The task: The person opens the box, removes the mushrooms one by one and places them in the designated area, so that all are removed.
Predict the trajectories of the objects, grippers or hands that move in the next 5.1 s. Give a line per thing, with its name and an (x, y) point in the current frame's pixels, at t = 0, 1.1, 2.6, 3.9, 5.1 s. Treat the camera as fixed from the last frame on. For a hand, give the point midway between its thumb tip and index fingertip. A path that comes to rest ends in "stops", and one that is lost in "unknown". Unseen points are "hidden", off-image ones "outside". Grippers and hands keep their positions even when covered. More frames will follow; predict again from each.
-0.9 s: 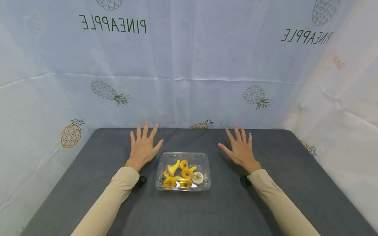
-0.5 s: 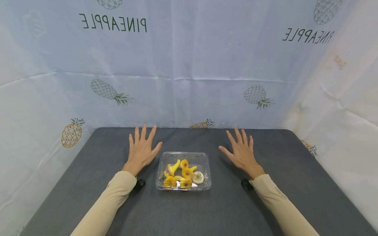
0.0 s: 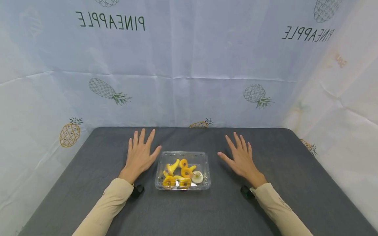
left hand: (155, 140) (155, 151) (155, 169) (156, 185) (157, 185)

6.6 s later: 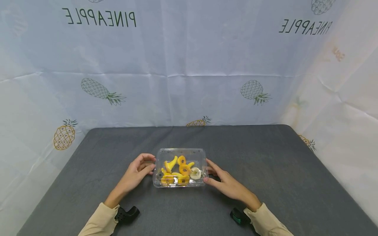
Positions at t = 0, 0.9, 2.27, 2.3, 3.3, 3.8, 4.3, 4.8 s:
left hand: (153, 163) (162, 168) unknown
right hand: (204, 169) (204, 169) (206, 183) (206, 183) (205, 186) (205, 186) (205, 186) (206, 178)

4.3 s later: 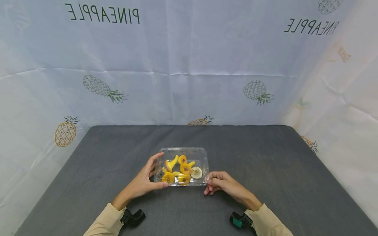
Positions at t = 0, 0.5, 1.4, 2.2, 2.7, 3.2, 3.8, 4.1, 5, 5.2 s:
right hand: (206, 185) (207, 178) (207, 169) (208, 164) (207, 160) (207, 154) (206, 148) (206, 148) (201, 156) (200, 158)

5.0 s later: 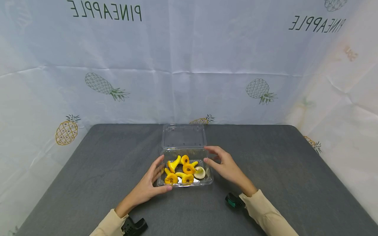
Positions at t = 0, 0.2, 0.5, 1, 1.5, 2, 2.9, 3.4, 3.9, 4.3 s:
yellow toy mushroom: (200, 172) (200, 172) (200, 172) (200, 172) (199, 173) (198, 171) (190, 168) (194, 168) stops
right hand: (203, 155) (202, 157) (198, 163) (195, 171) (196, 173) (196, 170) (193, 167) (194, 168) (192, 168) (190, 171)

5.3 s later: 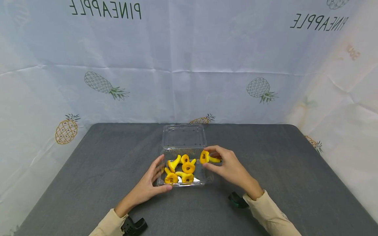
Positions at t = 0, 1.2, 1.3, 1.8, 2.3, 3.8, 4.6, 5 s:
yellow toy mushroom: (209, 158) (231, 152) (232, 151) (237, 151) (239, 153) stops
right hand: (203, 159) (228, 152) (230, 152) (235, 152) (238, 154) (240, 152) (231, 153) (224, 156)

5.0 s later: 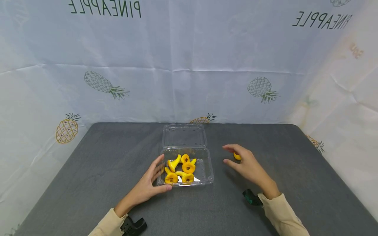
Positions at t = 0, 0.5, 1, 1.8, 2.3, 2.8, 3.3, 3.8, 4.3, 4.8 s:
right hand: (225, 156) (217, 160) (210, 165) (198, 170) (191, 169) (188, 170) (187, 171) (187, 170) (187, 168) (187, 164)

